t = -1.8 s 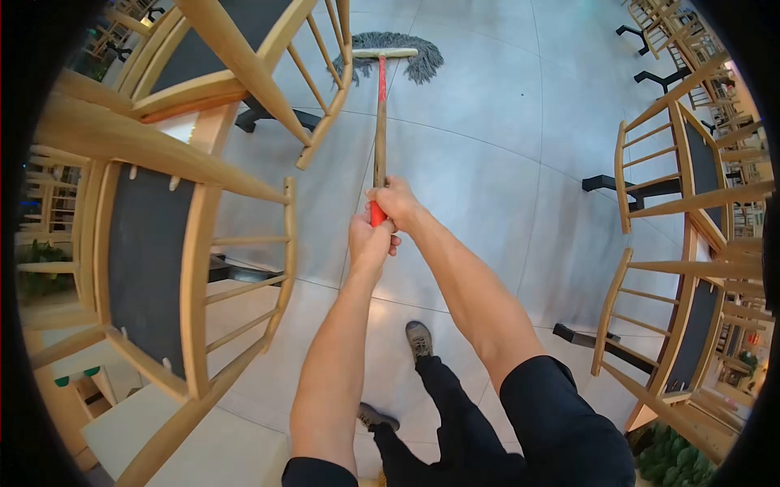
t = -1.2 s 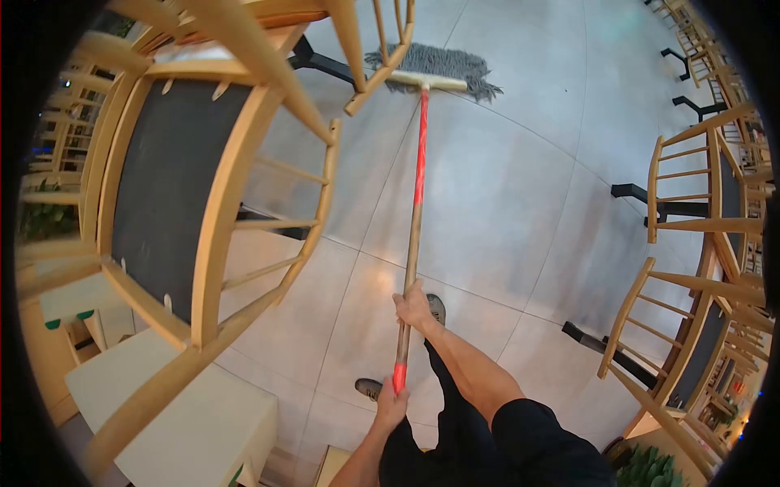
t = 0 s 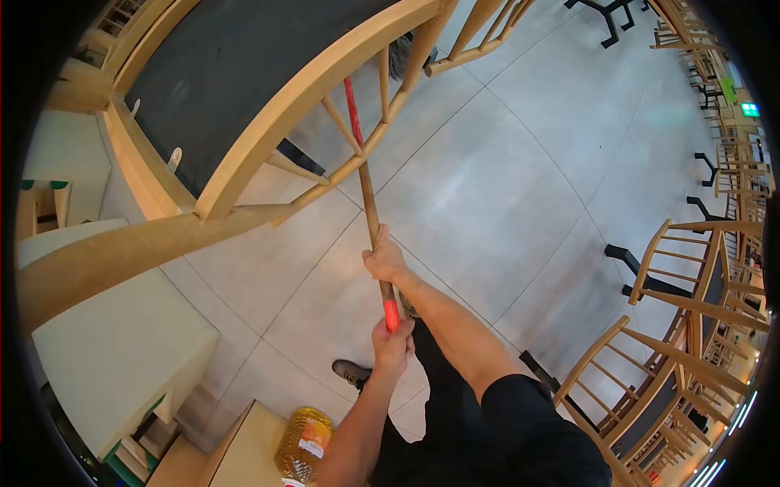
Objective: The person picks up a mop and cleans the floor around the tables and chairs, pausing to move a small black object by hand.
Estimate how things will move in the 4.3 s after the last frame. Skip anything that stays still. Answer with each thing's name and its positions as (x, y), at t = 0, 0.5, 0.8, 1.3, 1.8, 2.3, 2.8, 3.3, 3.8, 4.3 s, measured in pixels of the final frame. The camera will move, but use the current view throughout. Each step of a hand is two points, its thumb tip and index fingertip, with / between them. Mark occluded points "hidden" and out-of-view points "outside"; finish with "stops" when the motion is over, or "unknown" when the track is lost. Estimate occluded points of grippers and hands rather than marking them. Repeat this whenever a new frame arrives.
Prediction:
gray string mop with red and wooden handle: (361, 149) (342, 223) (339, 304) (342, 330) (357, 174) (356, 199) (322, 388) (278, 438) (193, 345) (158, 307)
left hand: (413, 322)/(404, 323) (391, 399)/(383, 399) (381, 473)/(373, 471) outside (387, 343)/(382, 343) (390, 383)/(384, 379) outside outside outside (179, 461)/(175, 457)
right hand: (366, 253)/(379, 237) (352, 315)/(366, 303) (344, 376)/(355, 365) (329, 408)/(345, 396) (350, 249)/(364, 235) (361, 313)/(373, 289) (319, 418)/(330, 406) (286, 468)/(298, 457) (219, 377)/(230, 362) (174, 352)/(185, 337)

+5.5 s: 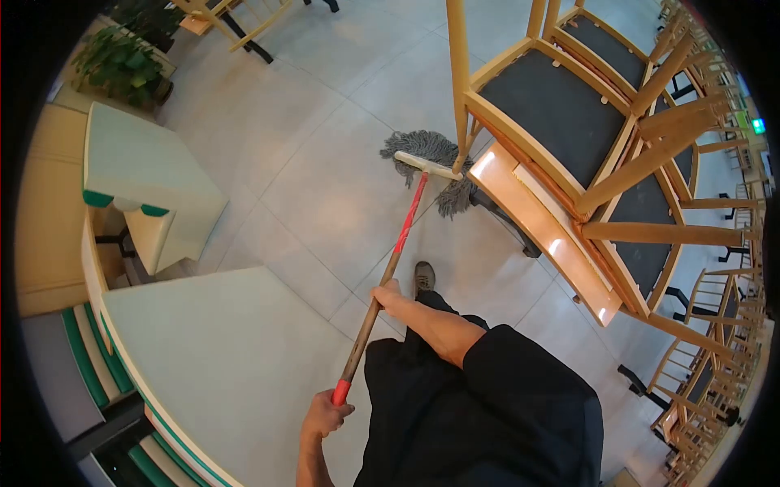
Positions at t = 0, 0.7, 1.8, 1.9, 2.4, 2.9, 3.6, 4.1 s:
gray string mop with red and wooden handle: (399, 250) (368, 163) (435, 75) (434, 82) (359, 94) (425, 82) (338, 84) (364, 42)
left hand: (352, 410)/(343, 408) (269, 256)/(266, 252) (345, 109)/(348, 114) (341, 116)/(344, 119) (245, 114)/(256, 116) (324, 97)/(331, 99) (215, 92)/(217, 94) (258, 63)/(258, 65)
right hand: (370, 292)/(379, 288) (311, 212)/(315, 213) (384, 103)/(391, 108) (381, 119)/(390, 124) (299, 114)/(309, 122) (373, 93)/(374, 98) (279, 103)/(287, 109) (316, 60)/(326, 67)

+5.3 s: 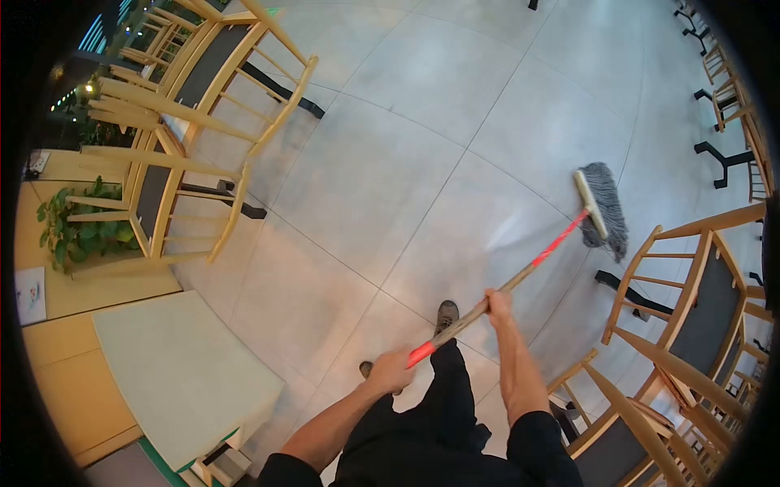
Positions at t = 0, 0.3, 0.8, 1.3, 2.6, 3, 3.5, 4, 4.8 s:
gray string mop with red and wooden handle: (535, 263) (447, 293) (297, 393) (281, 438) (156, 323) (142, 309) (134, 274) (139, 253) (170, 318)
left hand: (414, 366)/(411, 355) (341, 424)/(337, 412) outside outside (178, 368)/(180, 370) (161, 348)/(162, 345) (145, 305)/(147, 305) (143, 285)/(144, 287) (161, 400)/(163, 398)
right hand: (486, 288)/(488, 292) (405, 329)/(410, 329) (306, 437)/(315, 437) (310, 476)/(317, 468) (178, 359)/(181, 357) (159, 343)/(162, 340) (144, 302)/(148, 300) (151, 272)/(152, 264) (178, 354)/(185, 347)

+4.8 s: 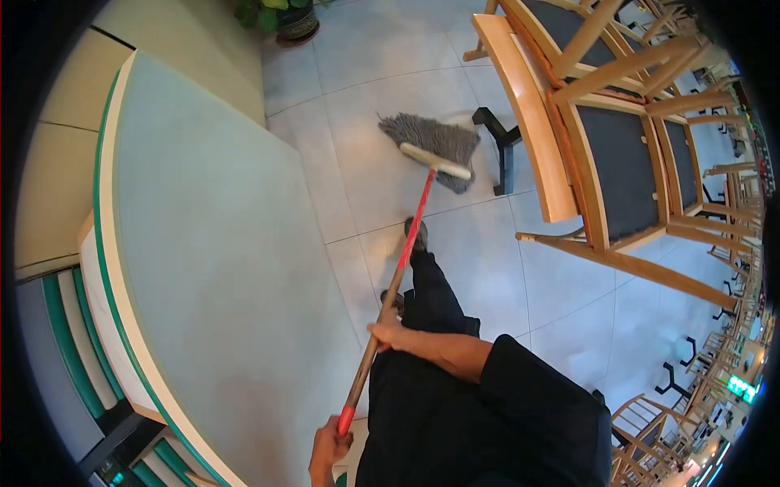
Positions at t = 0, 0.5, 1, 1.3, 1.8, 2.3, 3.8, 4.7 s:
gray string mop with red and wooden handle: (402, 265) (430, 299) (488, 247) (470, 309) (424, 438) hidden (573, 275) (588, 309)
left hand: (350, 435)/(342, 425) (381, 463)/(372, 459) (479, 394)/(467, 391) (451, 446)/(441, 443) outside unknown
right hand: (367, 327)/(383, 318) (393, 361)/(402, 356) (464, 289)/(470, 281) (443, 354)/(451, 344) (408, 450)/(413, 443) unknown

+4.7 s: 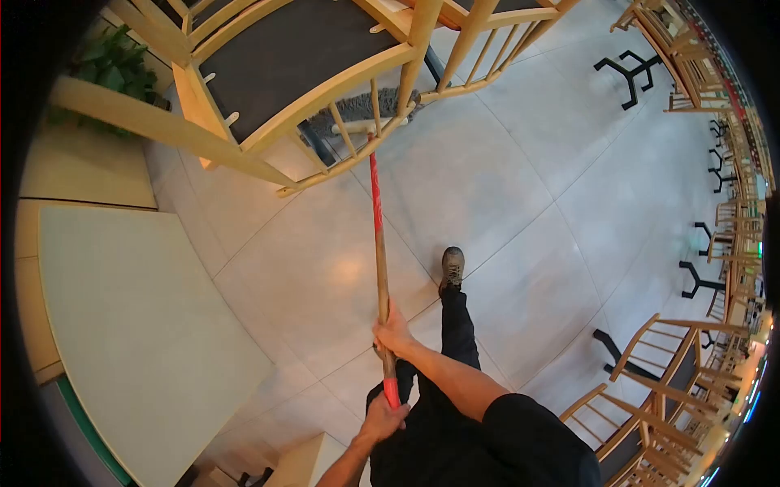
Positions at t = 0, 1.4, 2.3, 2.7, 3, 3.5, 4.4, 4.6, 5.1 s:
gray string mop with red and wooden handle: (378, 230) (445, 251) (552, 174) (571, 120) (596, 85) (638, 71) (619, 52) (622, 59) (643, 84)
left hand: (408, 407)/(399, 404) (391, 434)/(381, 428) (532, 360)/(516, 351) (564, 229)/(555, 220) (592, 145)/(587, 141) (660, 119)/(659, 116) (676, 93)/(672, 91) (686, 103)/(683, 101) (708, 138)/(704, 138)
right hand: (375, 325)/(385, 294) (385, 341)/(396, 330) (501, 246)/(501, 252) (521, 167)/(523, 168) (563, 108)/(562, 115) (626, 94)/(624, 97) (608, 67)/(607, 70) (610, 75)/(608, 77) (639, 104)/(632, 104)

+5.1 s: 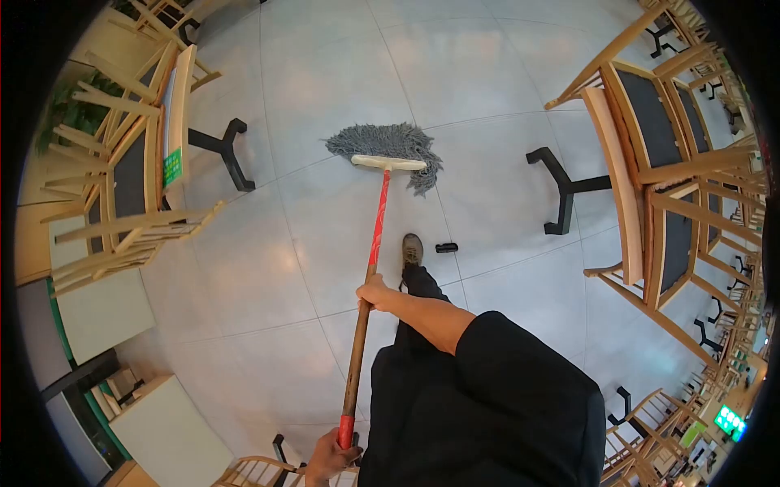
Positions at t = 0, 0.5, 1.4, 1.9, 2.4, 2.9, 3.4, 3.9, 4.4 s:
gray string mop with red and wooden handle: (372, 265) (427, 348) hidden hidden (440, 331) (441, 371) (440, 379) (438, 386) (439, 392)
small black rectangular device: (446, 247) (446, 247) (446, 247) (487, 281) (526, 316) (527, 385) (524, 356) (545, 397) hidden
left hand: (361, 451)/(351, 441) outside unknown
right hand: (358, 293)/(370, 280) (411, 368)/(420, 352) unknown

